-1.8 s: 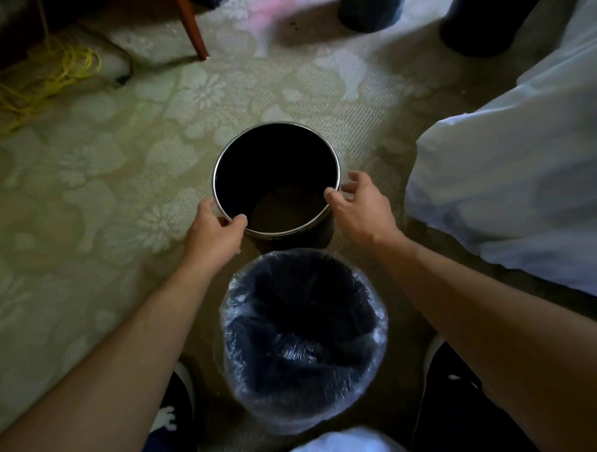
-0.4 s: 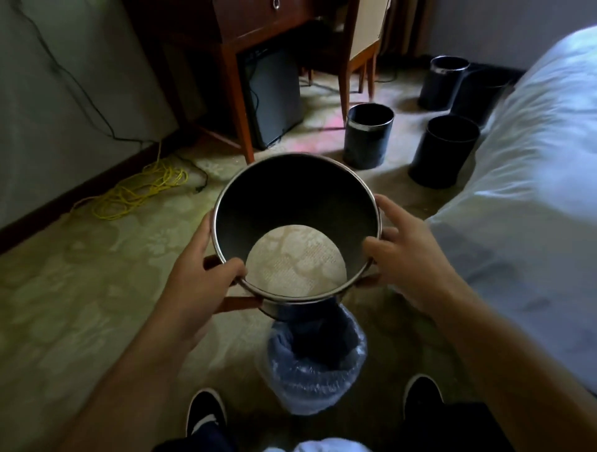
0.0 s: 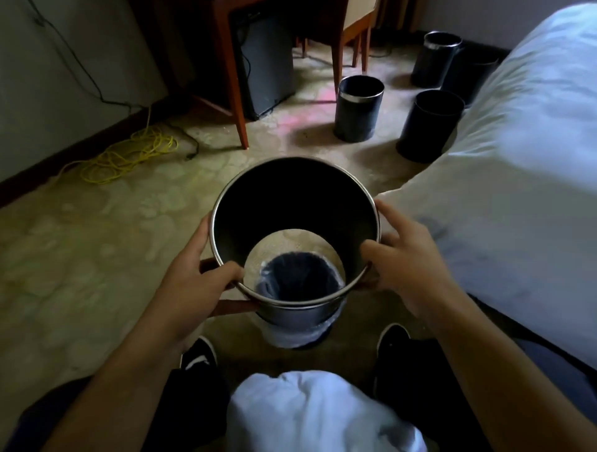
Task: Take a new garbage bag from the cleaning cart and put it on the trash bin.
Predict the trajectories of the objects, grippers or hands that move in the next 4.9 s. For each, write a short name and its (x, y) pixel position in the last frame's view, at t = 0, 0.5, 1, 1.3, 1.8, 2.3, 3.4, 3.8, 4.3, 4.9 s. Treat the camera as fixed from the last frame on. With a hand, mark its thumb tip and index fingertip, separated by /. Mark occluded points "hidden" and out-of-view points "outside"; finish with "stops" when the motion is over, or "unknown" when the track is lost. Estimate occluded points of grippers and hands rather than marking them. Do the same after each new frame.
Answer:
black bin sleeve with chrome rim: (295, 235) (305, 248) (301, 254) (303, 253) (301, 262) (303, 276) (298, 292) stops
left hand: (241, 271)/(231, 205) (261, 268)/(251, 215) (260, 275)/(253, 224) (260, 273)/(248, 223) (260, 282)/(246, 237) (266, 302)/(250, 259) (266, 298)/(262, 277) (233, 381)/(245, 363) (260, 341)/(272, 330) (248, 333)/(261, 333)
right hand: (364, 250)/(360, 196) (356, 249)/(349, 207) (349, 255)/(351, 216) (347, 254)/(349, 216) (342, 263)/(336, 230) (342, 282)/(336, 249) (329, 292)/(326, 277) (367, 337)/(362, 332) (324, 328)/(318, 321) (371, 278)/(364, 277)

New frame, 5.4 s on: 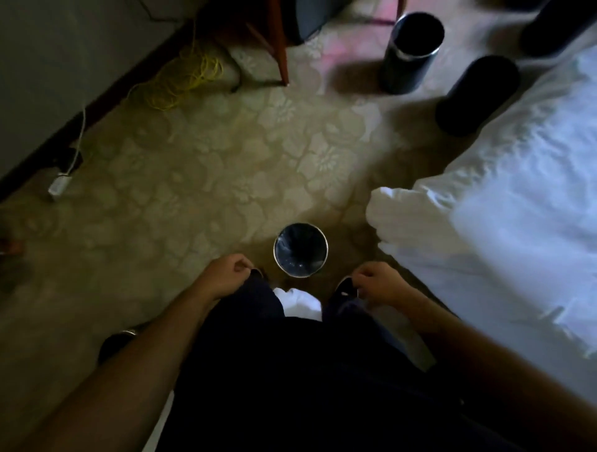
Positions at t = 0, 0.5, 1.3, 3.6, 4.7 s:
left hand: (246, 272)/(252, 271) (189, 282)/(195, 280) (33, 186)/(39, 184) outside outside
right hand: (356, 279)/(356, 286) (247, 203)/(246, 205) (147, 118)/(154, 122) outside outside

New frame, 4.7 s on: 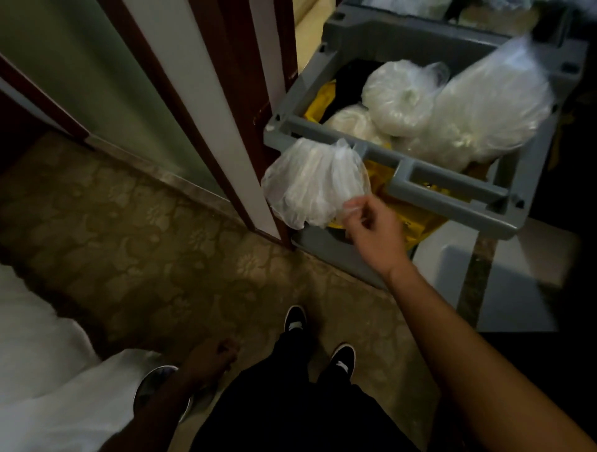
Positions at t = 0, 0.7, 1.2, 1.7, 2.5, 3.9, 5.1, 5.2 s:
translucent white garbage bag: hidden hidden (286, 172) (276, 133) (202, 307) outside outside outside
left hand: (234, 351)/(236, 353) (285, 161)/(290, 154) (299, 138)/(294, 149) (276, 85)/(285, 92) (218, 436)/(221, 426) outside unknown
right hand: (347, 211)/(342, 211) (365, 164)/(361, 174) (370, 153)/(378, 154) (332, 132)/(327, 144) (244, 341)/(244, 331) outside outside outside

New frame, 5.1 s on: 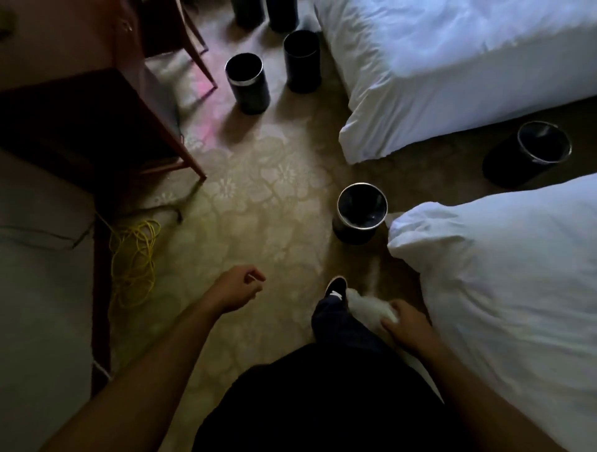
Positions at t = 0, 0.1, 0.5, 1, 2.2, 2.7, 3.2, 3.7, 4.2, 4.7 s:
translucent white garbage bag: (371, 312) (367, 271) (355, 152) (329, 73) outside outside outside outside (315, 2) (302, 12)
left hand: (259, 284)/(263, 283) (260, 260)/(264, 260) (245, 197)/(251, 196) (241, 89)/(246, 89) outside outside outside outside (313, 15)/(312, 15) outside/(292, 17)
right hand: (381, 320)/(386, 311) (379, 282)/(382, 274) (336, 138)/(337, 131) (338, 79)/(342, 78) outside outside outside outside (303, 6)/(308, 10) (289, 25)/(294, 25)

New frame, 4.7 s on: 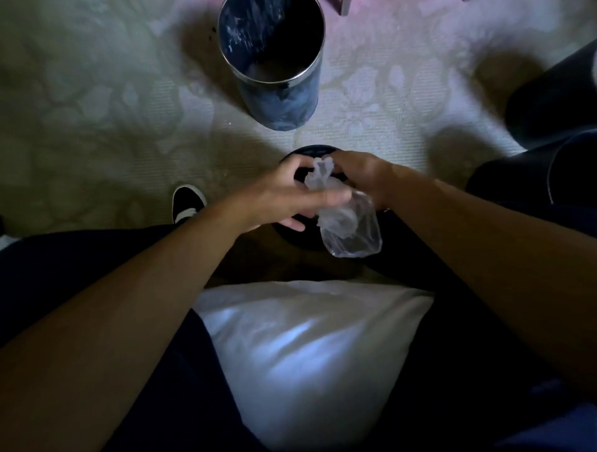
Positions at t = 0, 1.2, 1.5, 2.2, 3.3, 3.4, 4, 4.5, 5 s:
translucent white garbage bag: (343, 212) (293, 195) (275, 202) (312, 212) (325, 230) (324, 226) (321, 197) (315, 208) (316, 208)
left hand: (346, 191)/(324, 172) (232, 199)/(235, 186) (234, 193)/(234, 188) (302, 227)/(301, 221) (280, 248)/(284, 245) (275, 250)/(280, 245) (277, 175)/(273, 143) (259, 169)/(256, 179) (302, 206)/(314, 193)
right hand: (323, 166)/(316, 181) (381, 138)/(373, 128) (294, 209)/(294, 177) (336, 209)/(331, 210) (355, 243)/(363, 245) (357, 240)/(364, 247) (350, 167)/(350, 158) (335, 148)/(339, 164) (330, 193)/(325, 189)

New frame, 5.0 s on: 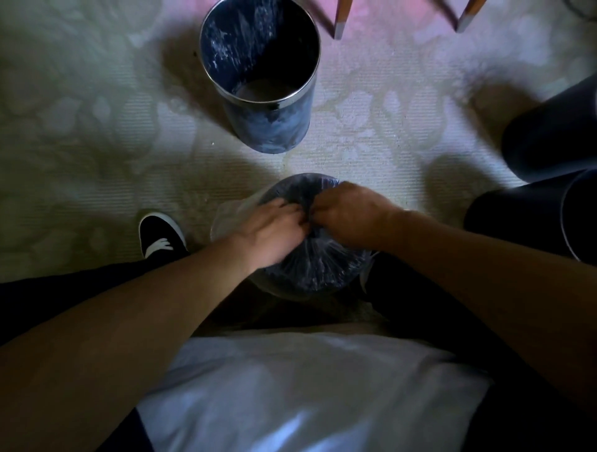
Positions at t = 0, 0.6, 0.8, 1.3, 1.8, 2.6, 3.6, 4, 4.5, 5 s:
smudged black bin sleeve with chrome rim: (262, 71) (262, 71) (262, 71) (262, 71) (262, 71) (264, 59) (286, 35) (352, 198) (353, 223) (343, 234)
translucent white garbage bag: (306, 239) (308, 238) (301, 238) (305, 240) (312, 225) stops
left hand: (292, 244)/(306, 227) (294, 271)/(285, 244) (324, 274)/(308, 246) (284, 267)/(288, 247) (287, 234)/(287, 215) (214, 79)/(207, 32) (119, 103)/outside (193, 262)/(166, 83) (229, 278)/(214, 146) (228, 291)/(203, 163)
right hand: (325, 230)/(320, 223) (334, 246)/(350, 236) (314, 224)/(299, 205) (330, 274)/(320, 240) (300, 240)/(319, 234) (310, 71)/(314, 39) (461, 31)/outside (545, 239)/(574, 104) (495, 260)/(506, 162) (477, 273)/(470, 174)

